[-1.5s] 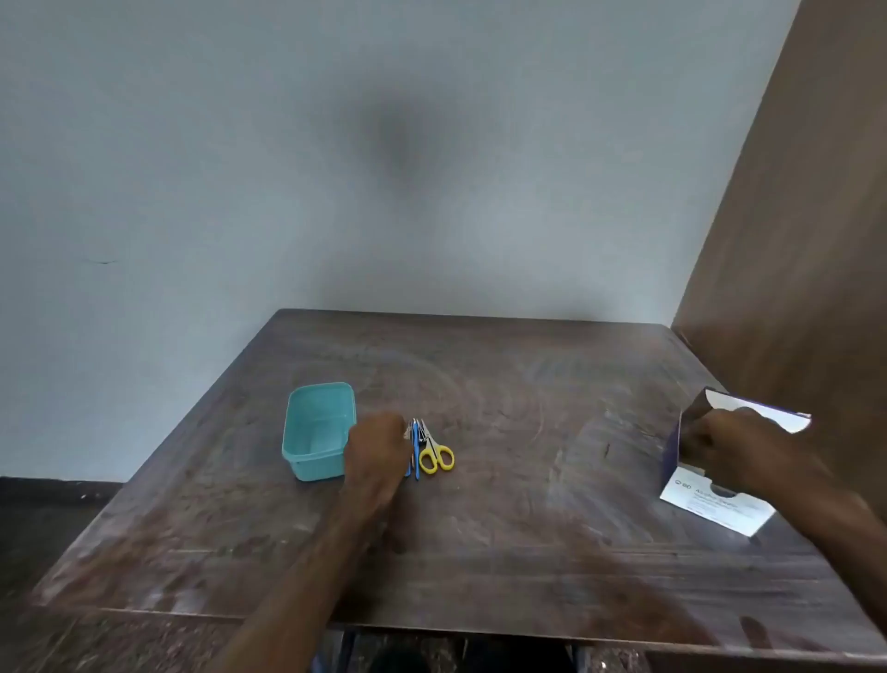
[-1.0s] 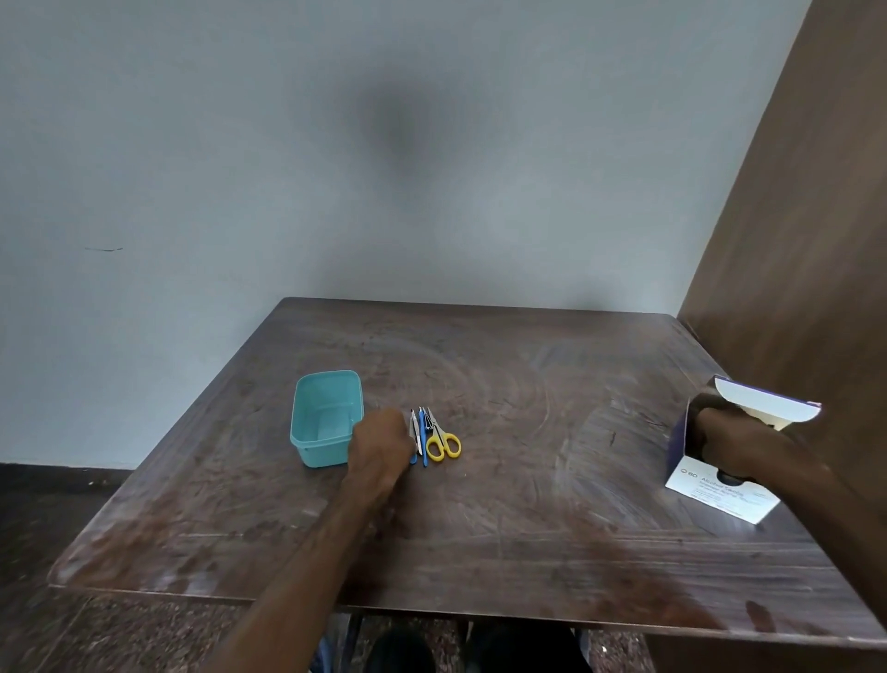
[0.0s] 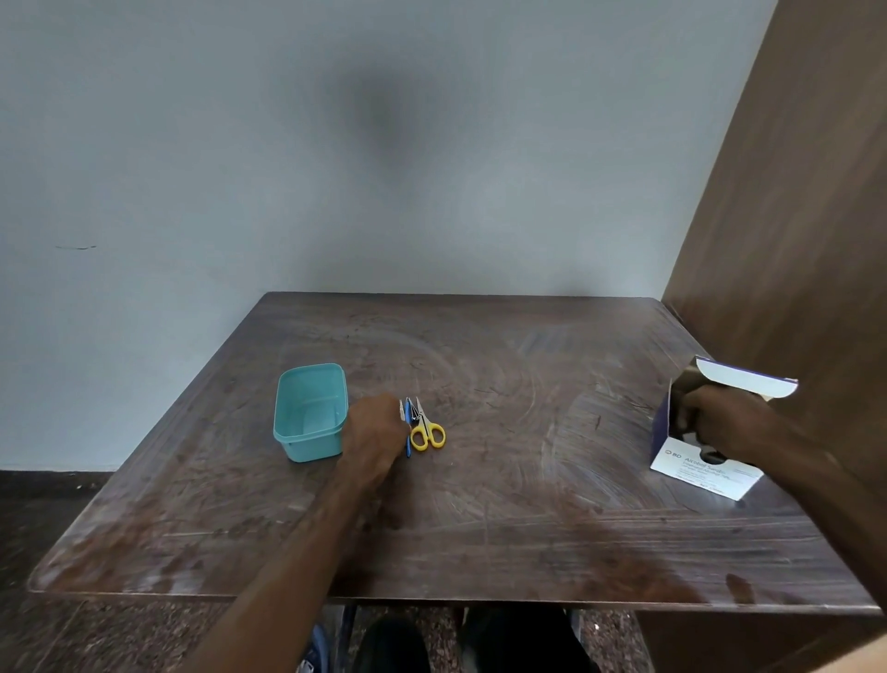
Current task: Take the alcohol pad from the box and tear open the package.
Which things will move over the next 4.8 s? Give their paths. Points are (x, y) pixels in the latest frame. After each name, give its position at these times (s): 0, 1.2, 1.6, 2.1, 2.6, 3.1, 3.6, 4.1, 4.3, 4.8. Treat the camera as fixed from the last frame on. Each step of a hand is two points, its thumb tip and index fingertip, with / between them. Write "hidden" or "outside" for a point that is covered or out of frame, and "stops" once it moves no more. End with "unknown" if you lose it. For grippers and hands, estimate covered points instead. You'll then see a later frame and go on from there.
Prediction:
white alcohol pad: hidden hidden (561, 387) (489, 360) (489, 365) (491, 367) (495, 365) (490, 364) (490, 362) (506, 353)
nail file with blue handle: hidden hidden (441, 379) (457, 365) (458, 370) (455, 374) (462, 370) (473, 365) stops
left hand: (399, 419)/(391, 424) (402, 404)/(404, 421) (436, 386)/(447, 397) (463, 361)/(464, 371) (470, 362)/(472, 368) (468, 365)/(469, 370) (474, 369)/(469, 361) (471, 364)/(470, 369) (470, 363)/(469, 366) (464, 362)/(471, 366)
right hand: (705, 425)/(689, 429) (681, 421)/(661, 407) (558, 393)/(554, 380) (489, 359)/(490, 353) (489, 357)/(487, 360) (488, 359)/(483, 372) (489, 358)/(485, 368) (487, 359)/(483, 364) (487, 355)/(483, 361) (503, 349)/(502, 349)

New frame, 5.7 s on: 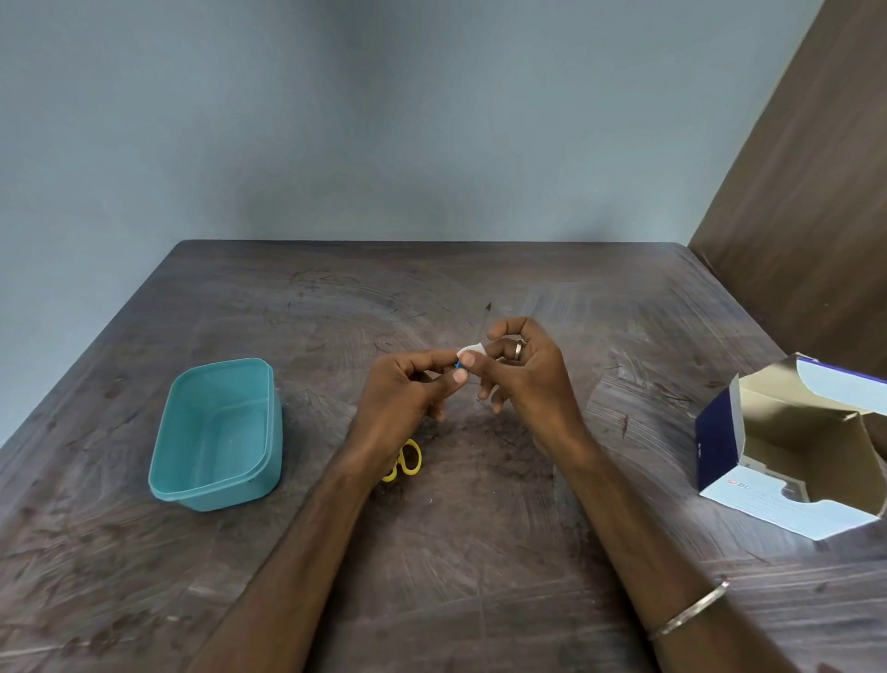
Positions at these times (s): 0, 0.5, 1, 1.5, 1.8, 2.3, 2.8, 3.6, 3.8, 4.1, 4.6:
white alcohol pad: (471, 354) (470, 362) (459, 388) (458, 370) (466, 363) (460, 364) stops
nail file with blue handle: (463, 361) (465, 344) (437, 359) (444, 356) (444, 359) (443, 359) (438, 360) (435, 352) stops
left hand: (461, 373)/(467, 350) (461, 384)/(464, 356) (443, 349)/(441, 364) (445, 343)/(451, 362) (443, 344)/(448, 365) (439, 348)/(441, 354) (434, 347)/(437, 353) (428, 339)/(433, 342) (428, 336)/(435, 335) (417, 337)/(429, 338) (424, 344)/(434, 339)
right hand: (465, 354)/(488, 337) (462, 364)/(470, 355) (450, 388)/(451, 357) (451, 367)/(459, 367) (458, 364)/(460, 366) (453, 366)/(451, 365) (451, 375)/(443, 375) (453, 372)/(449, 371) (456, 373)/(456, 367) stops

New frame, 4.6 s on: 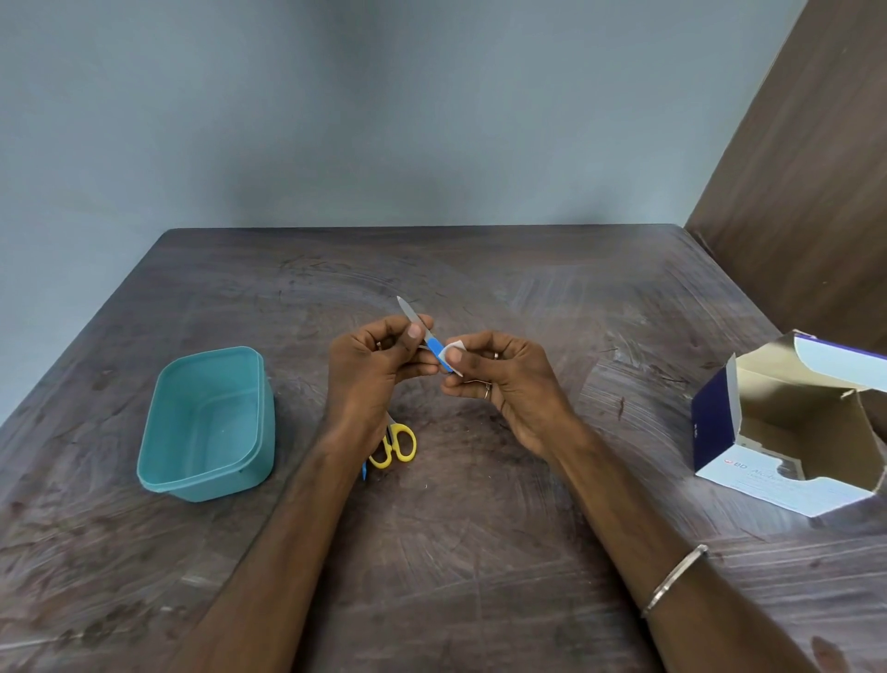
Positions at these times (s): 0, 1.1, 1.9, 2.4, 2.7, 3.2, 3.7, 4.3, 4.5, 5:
white alcohol pad: (455, 354) (454, 351) (457, 362) (453, 353) (470, 331) (471, 336) (462, 342) (450, 354) (453, 358) (457, 363)
nail file with blue handle: (425, 334) (435, 340) (424, 335) (446, 348) (444, 357) (456, 349) (429, 355) (444, 342) (435, 338) (435, 338)
left hand: (417, 329)/(427, 324) (422, 331)/(431, 327) (415, 331)/(423, 331) (440, 343)/(451, 333) (444, 340)/(453, 342) (448, 345)/(459, 346) (435, 331)/(436, 326) (435, 335)/(431, 329) (427, 330)/(423, 331) (416, 313)/(412, 320)
right hand: (449, 355)/(448, 352) (449, 356)/(448, 350) (453, 366)/(445, 354) (449, 354)/(452, 359) (473, 334)/(470, 325) (473, 329)/(466, 337) (464, 344)/(461, 337) (453, 349)/(447, 348) (452, 353)/(449, 347) (454, 359)/(450, 339)

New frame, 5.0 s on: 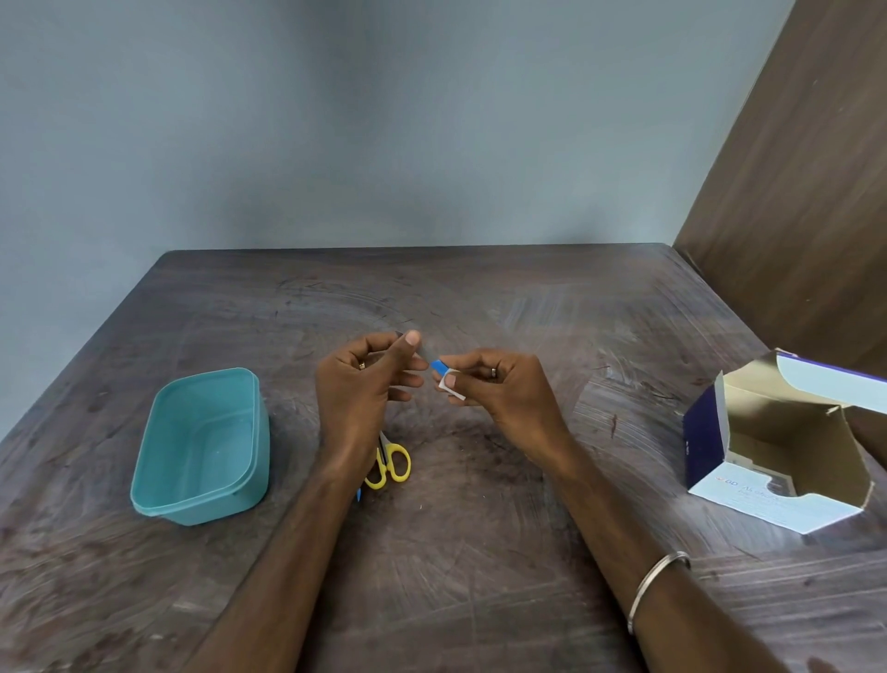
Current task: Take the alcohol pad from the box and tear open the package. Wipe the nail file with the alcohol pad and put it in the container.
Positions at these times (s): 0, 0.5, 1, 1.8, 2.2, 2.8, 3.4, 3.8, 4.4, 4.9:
white alcohol pad: (450, 383) (449, 377) (452, 374) (454, 367) (457, 368) (456, 365) (462, 368) (441, 391) stops
nail file with blue handle: (428, 358) (433, 359) (423, 354) (370, 373) (208, 414) hidden hidden hidden hidden hidden
metal tweezers: hidden hidden hidden (345, 484) (345, 484) (345, 484) (345, 484) (345, 484) (373, 411) (448, 366)
left hand: (409, 334)/(406, 340) (415, 346)/(419, 343) (395, 341)/(401, 340) (351, 416)/(352, 407) (193, 463)/(194, 458) (211, 463)/(203, 455) (314, 394)/(299, 403) (336, 449)/(320, 460) (360, 405)/(359, 420) (437, 356)/(433, 360)
right hand: (447, 378)/(443, 359) (447, 370)/(455, 366) (452, 368)/(453, 347) (464, 363)/(454, 350) (465, 362)/(458, 350) (464, 360)/(459, 348) (464, 361)/(459, 356) (441, 381)/(438, 381) (444, 381)/(436, 376) (445, 372)/(443, 353)

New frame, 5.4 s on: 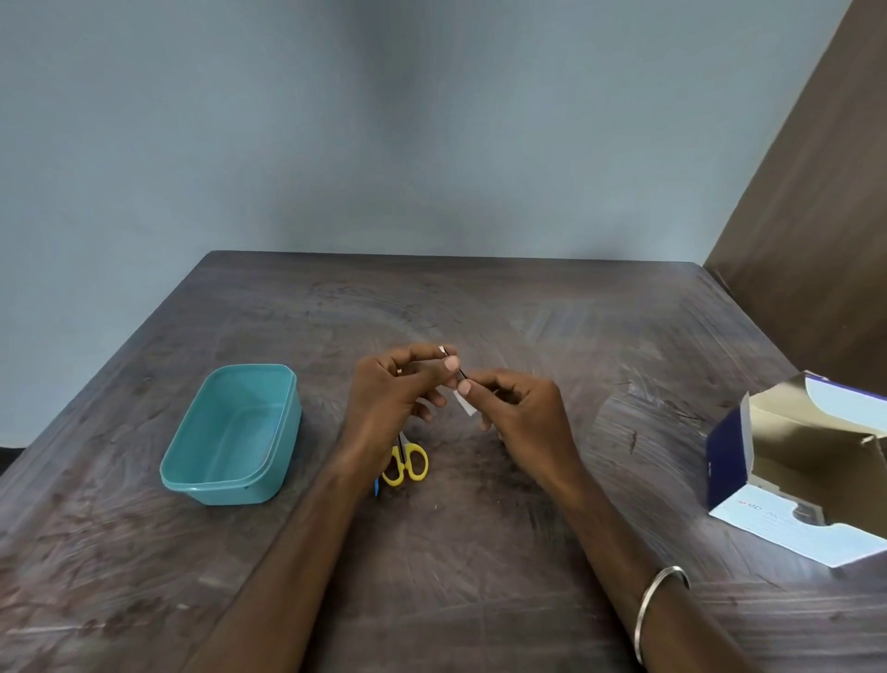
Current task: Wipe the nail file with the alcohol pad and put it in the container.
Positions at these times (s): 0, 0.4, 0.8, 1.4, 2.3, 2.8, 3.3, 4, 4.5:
white alcohol pad: (466, 402) (470, 403) (467, 404) (483, 374) (533, 345) (505, 362) (493, 377) (483, 380) (470, 382)
metal tweezers: (456, 368) (456, 372) (452, 374) (487, 358) (484, 359) (471, 367) (458, 373) (455, 375) (451, 380)
left hand: (451, 362)/(451, 352) (453, 372)/(454, 365) (446, 360)/(446, 355) (453, 361)/(452, 361) (461, 370)/(466, 371) (451, 368)/(455, 365) (442, 372)/(447, 368) (434, 371)/(441, 369) (431, 371)/(438, 365)
right hand: (465, 384)/(459, 379) (468, 382)/(462, 382) (466, 383)/(461, 382) (485, 367)/(489, 359) (531, 349)/(535, 335) (514, 361)/(503, 349) (494, 374)/(491, 365) (490, 382)/(490, 371) (476, 384)/(478, 372)

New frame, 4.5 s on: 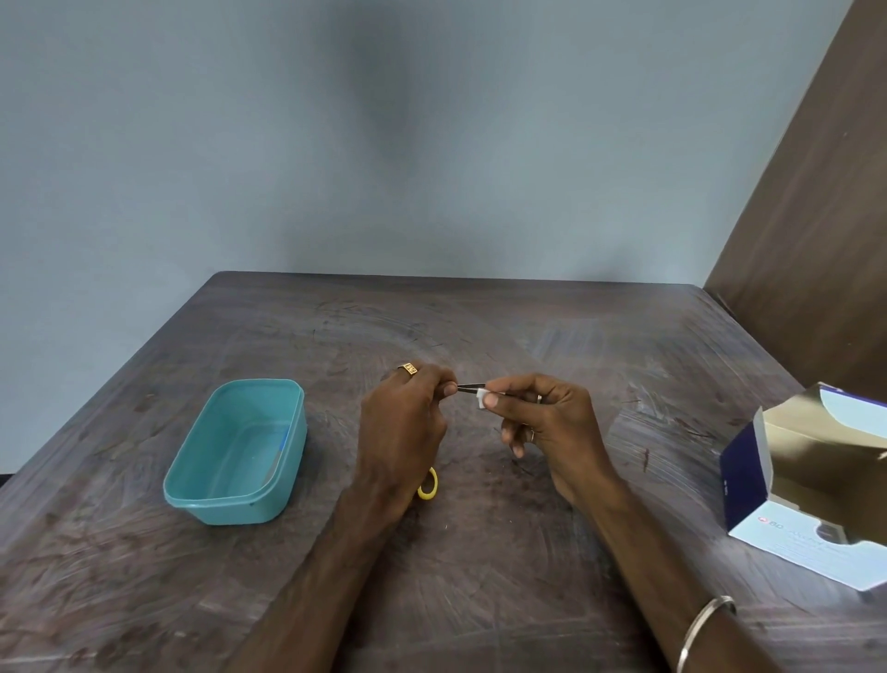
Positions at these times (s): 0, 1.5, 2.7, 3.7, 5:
white alcohol pad: (482, 398) (504, 388) (521, 377) (513, 397) (502, 382)
metal tweezers: (470, 389) (483, 388) (482, 379) (489, 391) (485, 382)
left hand: (442, 388)/(449, 382) (459, 387)/(467, 378) (444, 381)/(449, 374) (448, 388)/(462, 381) (443, 377)/(451, 366)
right hand: (488, 400)/(490, 389) (499, 392)/(505, 383) (522, 376)/(530, 366) (514, 387)/(505, 382) (502, 386)/(497, 380)

